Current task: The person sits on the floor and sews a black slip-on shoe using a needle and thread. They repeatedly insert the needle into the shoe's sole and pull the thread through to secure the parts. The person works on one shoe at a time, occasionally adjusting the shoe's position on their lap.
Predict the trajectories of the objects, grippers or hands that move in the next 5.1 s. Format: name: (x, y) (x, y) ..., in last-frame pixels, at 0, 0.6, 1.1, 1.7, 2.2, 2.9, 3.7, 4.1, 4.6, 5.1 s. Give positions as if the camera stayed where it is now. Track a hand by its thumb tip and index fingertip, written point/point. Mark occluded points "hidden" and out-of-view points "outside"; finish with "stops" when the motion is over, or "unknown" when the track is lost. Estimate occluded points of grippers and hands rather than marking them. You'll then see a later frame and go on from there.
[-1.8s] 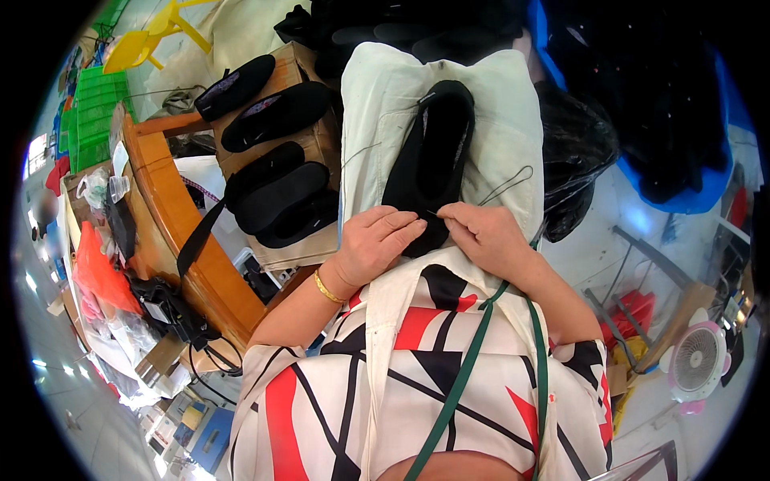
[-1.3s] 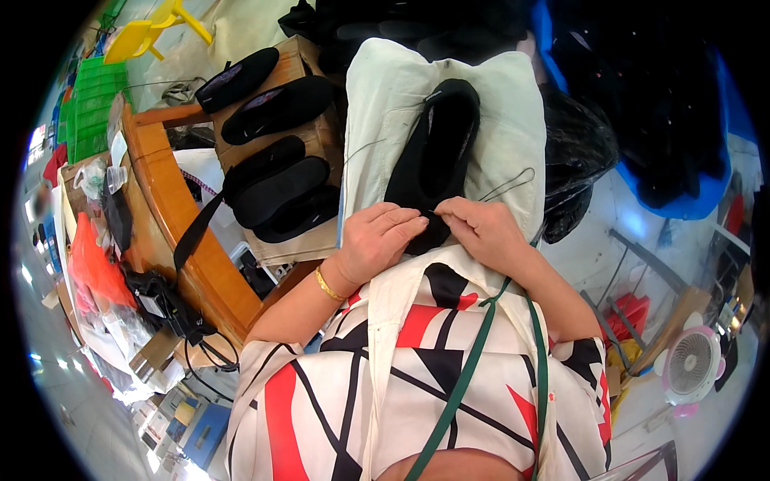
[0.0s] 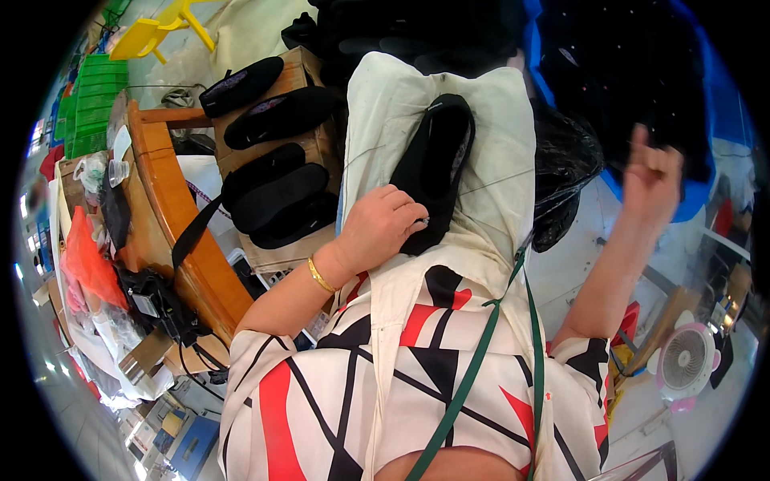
black slip-on shoe: (432, 168) (430, 167) (431, 168) (430, 168) (430, 163) (429, 173) (428, 166) (425, 168) (420, 157) (403, 169)
needle with black thread: (639, 132) (431, 220) (429, 220) (425, 220) (416, 206) (471, 162) (430, 182) (436, 159) (482, 148) (529, 157)
left hand: (421, 226)/(424, 214) (419, 225)/(412, 214) (418, 224)/(412, 215) (417, 225)/(413, 216) (411, 229)/(416, 219) (419, 225)/(420, 215) (416, 219)/(416, 208) (418, 214)/(410, 205) (382, 205)/(363, 196) (368, 98)/(359, 83)
right hand: (665, 146)/(664, 160) (444, 228)/(440, 220) (446, 231)/(440, 222) (432, 225)/(434, 219) (428, 215)/(429, 212) (475, 159)/(467, 169) (440, 202)/(447, 204) (438, 165)/(446, 174) (486, 157)/(485, 155) (536, 161)/(536, 156)

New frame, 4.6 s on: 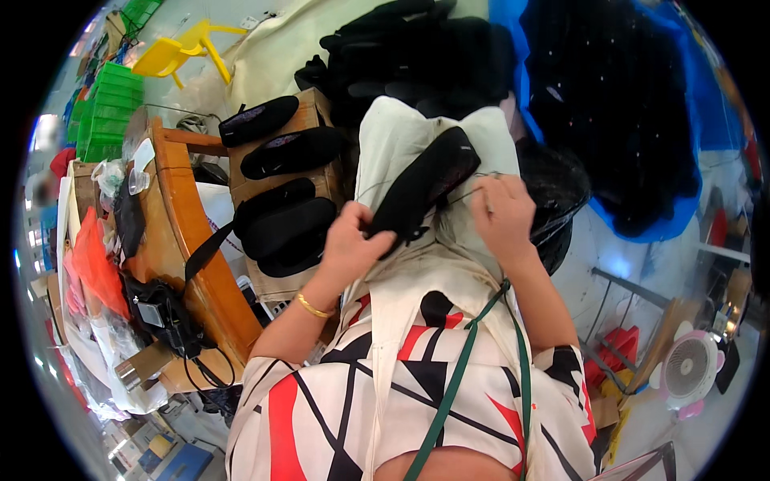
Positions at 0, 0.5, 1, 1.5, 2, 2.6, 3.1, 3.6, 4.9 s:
black slip-on shoe: (423, 190) (408, 200) (412, 202) (411, 201) (414, 198) (413, 210) (417, 204) (418, 205) (424, 201)
needle with black thread: (478, 180) (520, 189) (397, 161) (409, 167) (438, 139) (451, 181) (461, 155) (478, 61) (519, 161)
left hand: (388, 233)/(371, 225) (380, 135)/(372, 121) (395, 191)/(377, 183) (397, 195)/(381, 185) (383, 175)/(381, 185) (381, 187)/(375, 197) (387, 181)/(377, 187) (386, 183)/(375, 189) (402, 165)/(382, 169)
right hand: (481, 188)/(480, 186) (527, 192)/(526, 188) (407, 178)/(402, 162) (408, 194)/(416, 185) (437, 157)/(450, 162) (459, 161)/(463, 184) (483, 157)/(473, 147) (516, 61)/(487, 57) (527, 162)/(523, 157)

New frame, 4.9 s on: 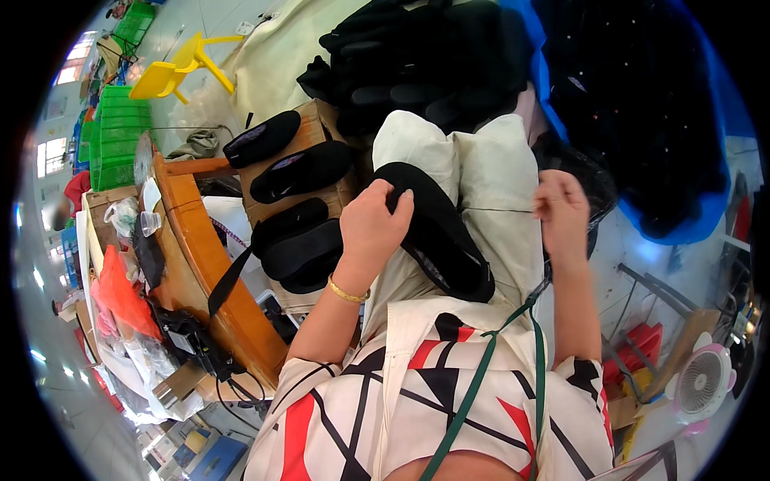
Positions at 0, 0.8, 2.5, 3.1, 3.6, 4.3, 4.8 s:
black slip-on shoe: (436, 231) (420, 232) (415, 234) (423, 241) (432, 233) stops
needle with black thread: (539, 180) (403, 221) (404, 215) (390, 205) (575, 142) (434, 162) (419, 182)
left hand: (410, 193)/(390, 197) (390, 211)/(388, 217) (389, 208)/(393, 214) (396, 209)/(395, 213) (398, 206)/(393, 216) (400, 222)/(395, 204) (416, 214)/(409, 194)
right hand: (547, 181)/(542, 175) (422, 233)/(421, 228) (415, 224)/(415, 219) (397, 199)/(402, 199) (594, 139)/(597, 153) (438, 162)/(440, 162) (431, 178)/(432, 205)

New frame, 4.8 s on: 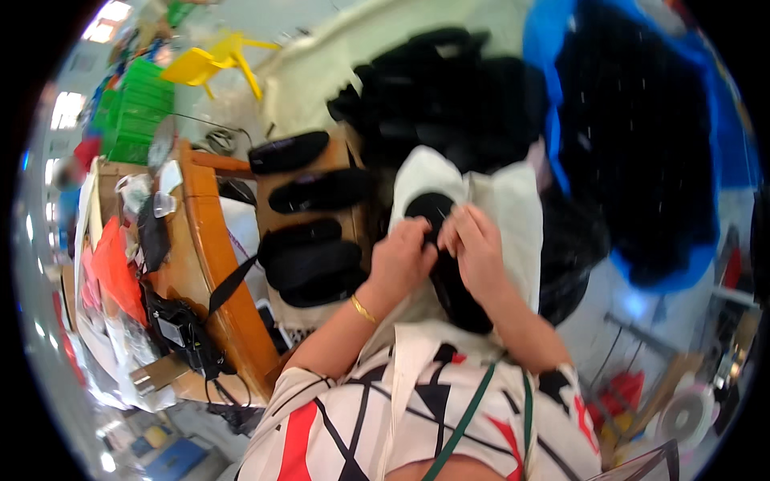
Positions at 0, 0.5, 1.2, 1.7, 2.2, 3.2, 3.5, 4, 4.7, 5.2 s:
black slip-on shoe: (445, 265) (451, 262) (436, 301) (440, 303) (435, 303) (442, 300) (444, 302) (449, 296) (439, 305) (437, 304)
needle with black thread: (445, 213) (513, 230) (493, 274) (512, 288) (461, 264) (605, 257) (604, 258) (663, 300) (473, 290) (463, 262)
left hand: (432, 244)/(429, 225) (474, 227)/(490, 208) (450, 273)/(470, 259) (465, 280)/(455, 281) (456, 276)/(450, 280) (450, 272)/(445, 269) (465, 274)/(459, 261) (469, 273)/(463, 262) (483, 282)/(468, 287) (456, 276)/(449, 279)
right hand: (456, 211)/(453, 235) (539, 234)/(528, 255) (499, 287)/(498, 287) (511, 304)/(518, 300) (476, 274)/(478, 270) (604, 256)/(602, 259) (606, 259)/(607, 264) (664, 294)/(661, 295) (480, 307)/(484, 301) (482, 267)/(482, 264)

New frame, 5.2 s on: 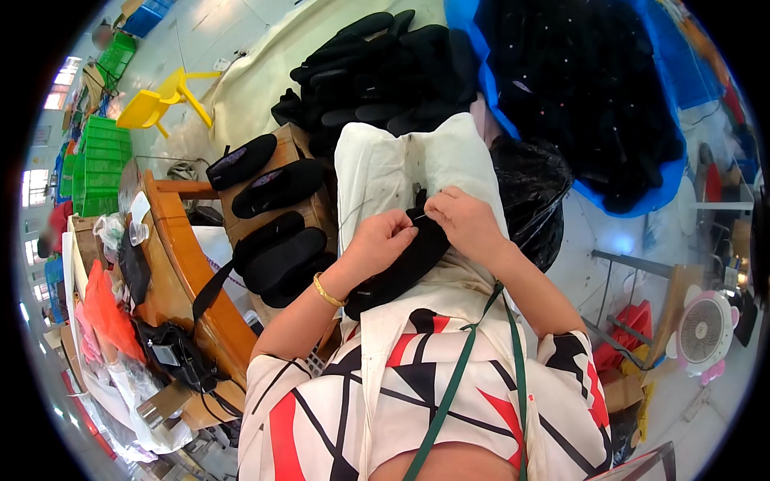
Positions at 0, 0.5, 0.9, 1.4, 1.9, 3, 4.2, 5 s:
black slip-on shoe: (403, 262) (399, 268) (408, 257) (412, 256) (411, 256) (412, 256) (415, 253) (409, 230)
needle with black thread: (420, 216) (408, 217) (512, 165) (577, 169) (609, 146) (435, 185) (435, 185) (571, 187)
metal thread snips: (507, 267) (507, 267) (507, 267) (507, 267) (507, 267) (520, 277) (461, 237) (493, 248)
left hand: (414, 229)/(409, 234) (413, 221)/(415, 226) (407, 221)/(409, 227) (419, 227)/(414, 224) (422, 224)/(418, 225) (416, 216)/(417, 219) (415, 215)/(414, 215) (418, 252)/(413, 243)
right hand: (435, 212)/(434, 209) (416, 219)/(416, 216) (521, 160)/(515, 161) (577, 172)/(572, 170) (619, 151)/(615, 148) (512, 276)/(513, 287) (465, 243)/(473, 235) (568, 204)/(567, 191)

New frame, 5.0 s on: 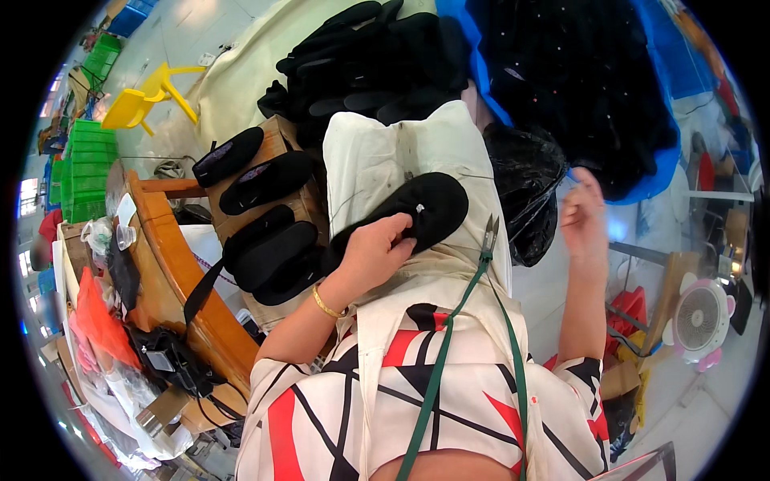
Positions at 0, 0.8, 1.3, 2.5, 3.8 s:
black slip-on shoe: (403, 221) (354, 240) hidden hidden hidden
needle with black thread: (569, 176) (492, 235) stops
small black bow with rhinestone: (414, 187) (414, 187) (414, 187) (422, 225) (422, 264)
left hand: (413, 244)/(407, 235) (361, 253)/(352, 250) (403, 217)/(405, 210) (423, 237)/(424, 224) (408, 267)/(414, 250)
right hand: (566, 193)/(565, 180) (405, 244)/(406, 248) (602, 93)/(580, 90) (437, 203)/(432, 220) (441, 255)/(437, 253)

